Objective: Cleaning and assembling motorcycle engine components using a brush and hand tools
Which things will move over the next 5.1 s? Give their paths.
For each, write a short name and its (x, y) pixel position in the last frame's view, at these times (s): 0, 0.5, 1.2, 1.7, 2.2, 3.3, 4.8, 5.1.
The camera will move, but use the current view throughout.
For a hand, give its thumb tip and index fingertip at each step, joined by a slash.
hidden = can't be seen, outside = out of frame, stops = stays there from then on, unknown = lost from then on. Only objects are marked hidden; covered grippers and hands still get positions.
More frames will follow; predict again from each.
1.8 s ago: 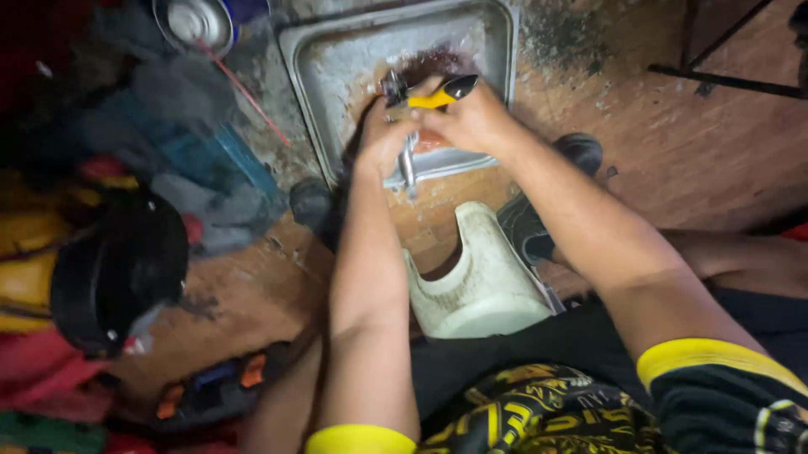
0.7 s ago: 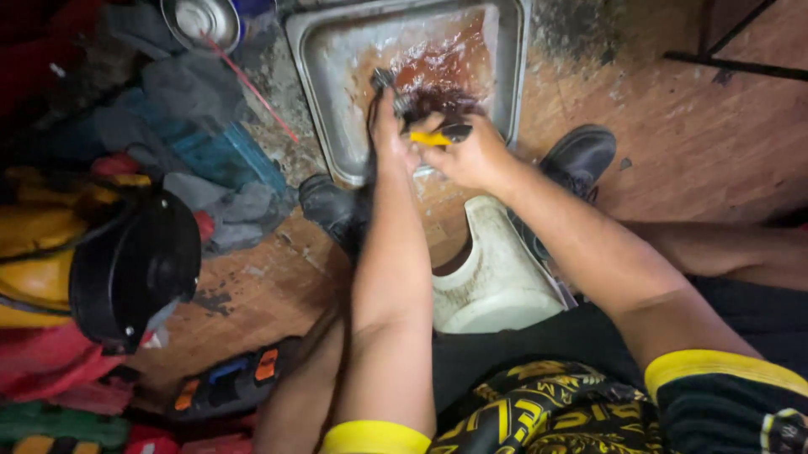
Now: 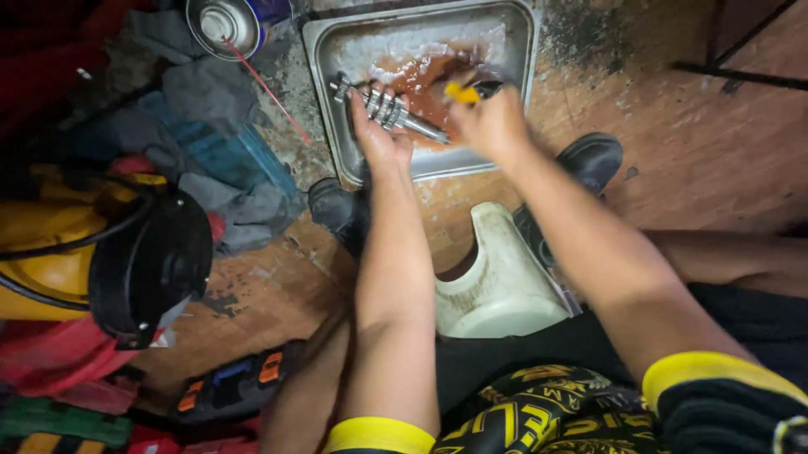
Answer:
steel transmission gear shaft: (389, 111) (390, 119) (402, 120) (405, 121) (404, 111) (397, 103) (415, 55) outside
yellow-handled brush: (465, 92) (460, 92) (424, 110) (429, 100) (450, 102) (445, 116) (501, 118) outside
left hand: (353, 91)/(368, 84) (361, 92)/(378, 85) (382, 93)/(399, 95) (377, 86)/(400, 84) (371, 84)/(405, 85) (380, 77)/(399, 82) (385, 19)/(419, 20) outside
right hand: (451, 105)/(449, 96) (447, 102)/(441, 90) (419, 108)/(414, 105) (429, 114)/(425, 99) (434, 107)/(433, 94) (431, 128)/(434, 118) (473, 108)/(485, 101) (700, 37)/(708, 25)

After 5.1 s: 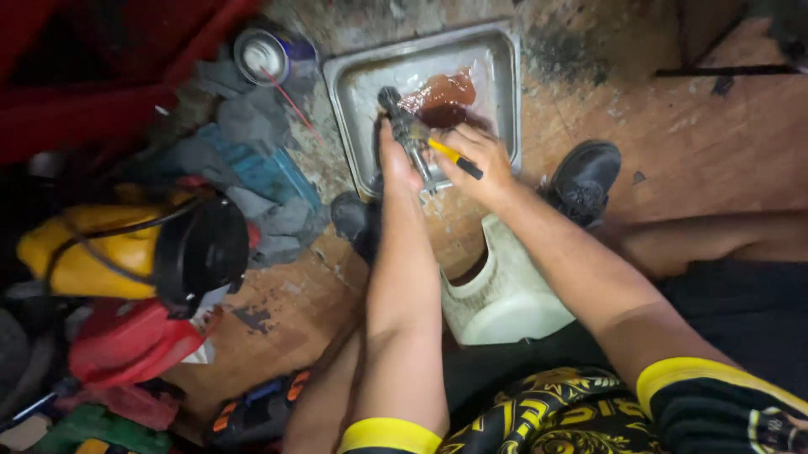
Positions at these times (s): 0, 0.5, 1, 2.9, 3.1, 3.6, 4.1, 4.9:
steel transmission gear shaft: (408, 136) (395, 281) (388, 259) hidden hidden hidden hidden hidden
yellow-handled brush: (446, 153) (432, 270) (455, 270) stops
left hand: (390, 118)/(416, 123) (389, 260)/(388, 261) (377, 230)/(401, 238) unknown
right hand: (429, 164)/(437, 162) (444, 274)/(430, 244) (459, 220)/(459, 184) unknown

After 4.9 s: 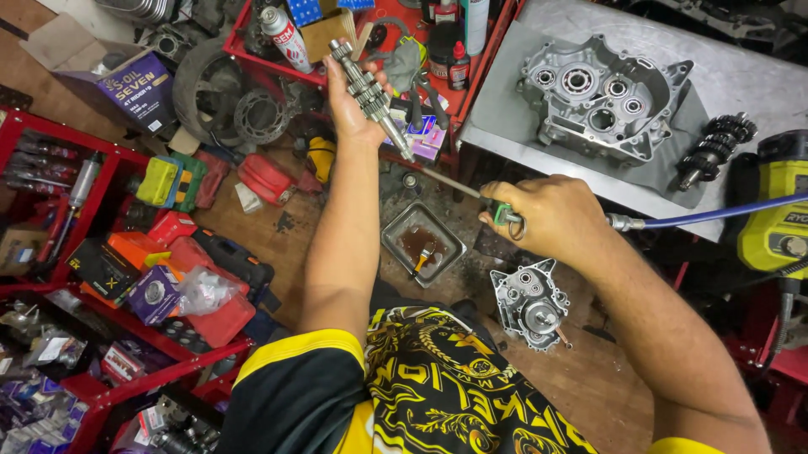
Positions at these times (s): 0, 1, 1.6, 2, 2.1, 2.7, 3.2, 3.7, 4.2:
steel transmission gear shaft: (371, 100) (416, 123) (420, 134) (433, 139) (433, 142) (428, 135) (426, 132) (406, 127) (406, 127)
green air blow gun with blue hose: (502, 212) (512, 198) (522, 181) (531, 164) (533, 159) (537, 184) (540, 192) (553, 219) (551, 226)
left hand: (327, 60)/(351, 48) (375, 72)/(414, 83) (384, 80)/(423, 90) (410, 93)/(432, 99) (412, 95)/(433, 96) (398, 86)/(428, 78) (397, 90)/(421, 100) (365, 88)/(387, 95) (361, 93)/(381, 99)
right hand: (484, 218)/(488, 192) (497, 203)/(500, 179) (505, 186)/(509, 163) (515, 172)/(523, 145) (515, 172)/(523, 147) (521, 198)/(527, 171) (522, 206)/(527, 177) (539, 231)/(542, 205) (534, 235)/(538, 210)

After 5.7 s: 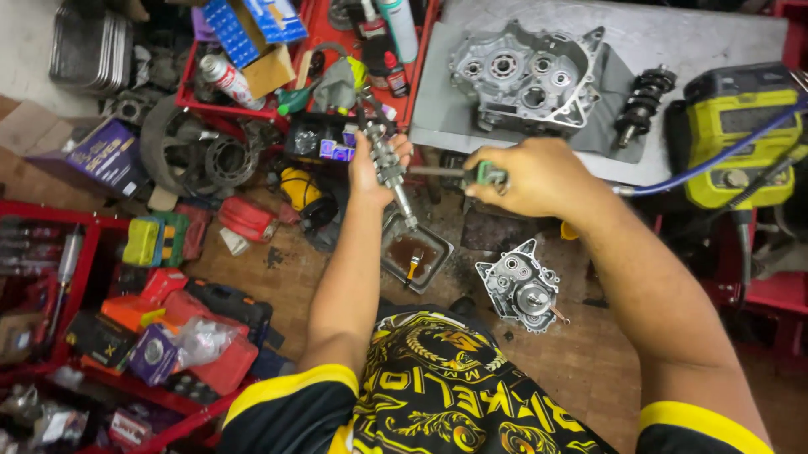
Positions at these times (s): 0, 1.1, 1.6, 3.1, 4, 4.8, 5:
steel transmission gear shaft: (389, 168) (392, 178) (400, 183) (444, 185) (606, 82) (652, 123) (652, 123)
green air blow gun with blue hose: (487, 175) (527, 231) (590, 237) (565, 236) (564, 324) (650, 333) hidden
left hand: (360, 130)/(390, 130) (356, 147)/(380, 145) (362, 142)/(396, 142) (421, 140)/(449, 138) (617, 98)/(609, 56) (634, 104)/(642, 71) (602, 223)/(599, 206)
right hand: (471, 192)/(472, 167) (511, 249)/(507, 224) (549, 247)/(552, 212) (537, 242)/(544, 214) (571, 337)/(567, 317) (617, 362)/(626, 349) (651, 436)/(653, 423)

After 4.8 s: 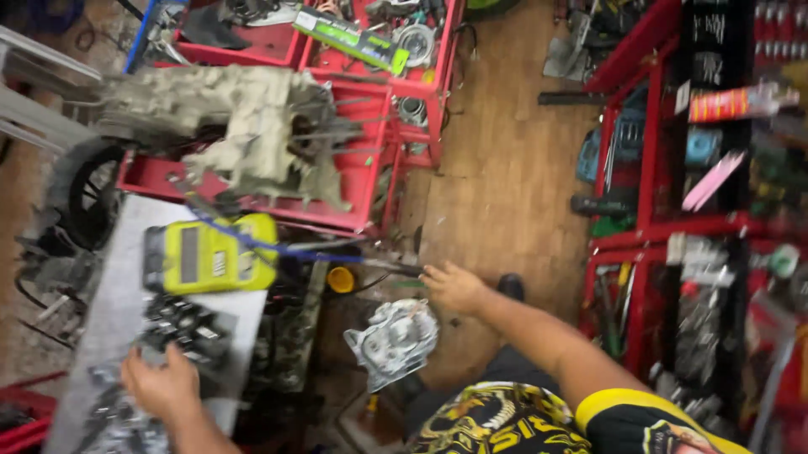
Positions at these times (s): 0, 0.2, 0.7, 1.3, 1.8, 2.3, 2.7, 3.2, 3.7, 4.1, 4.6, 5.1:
left hand: (174, 343)/(139, 346) (286, 374)/(268, 379) (453, 291)/(439, 301) outside/(433, 2) outside outside (427, 14)/(412, 30) (429, 31)/(419, 32) (429, 1)/(413, 7) outside outside (389, 37)/(366, 44)
right hand: (439, 302)/(427, 291) (501, 270)/(491, 264) (598, 151)/(596, 134) (638, 104)/(644, 103) outside outside outside outside outside outside outside outside

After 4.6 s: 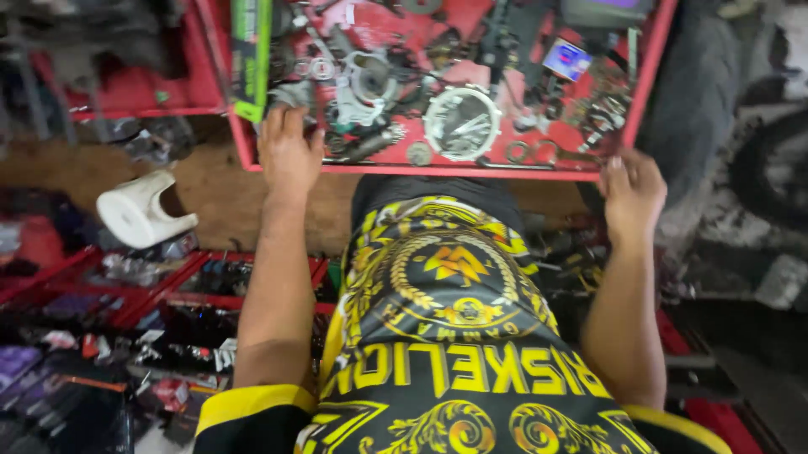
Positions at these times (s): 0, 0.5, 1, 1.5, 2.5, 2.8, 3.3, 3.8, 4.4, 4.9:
green and grey timing chain box: (251, 53) (250, 25) outside outside stops
flat dark metal ring plate: (420, 4) (420, 4) (420, 4) outside (520, 1) outside outside stops
small metal shift fork: (385, 6) (385, 6) (385, 6) (385, 6) outside outside (260, 104) (233, 120) (232, 114) (269, 111)
short steel shaft with collar: (318, 32) (318, 32) (318, 32) (318, 32) (318, 32) (318, 32) (318, 32) (318, 32) (332, 43) (265, 122)
aluminium water pump cover: (366, 78) (366, 78) (366, 78) (366, 78) (366, 78) (366, 78) (366, 78) (385, 84) (399, 71) (399, 71)
left hand: (321, 135)/(305, 112) (272, 91)/(232, 63) (242, 21)/outside (249, 42)/(222, 11) outside outside (236, 96)/(244, 63) (212, 115)/(221, 100) (173, 103)/(230, 88) (231, 104)/(257, 86)
right hand: (615, 157)/(617, 150) (535, 155)/(545, 142) (484, 135)/(500, 123) (394, 9)/outside (524, 10)/outside outside (346, 27)/(360, 5) (370, 41)/(376, 14) (321, 32)/(318, 19) (267, 77)/(266, 62)

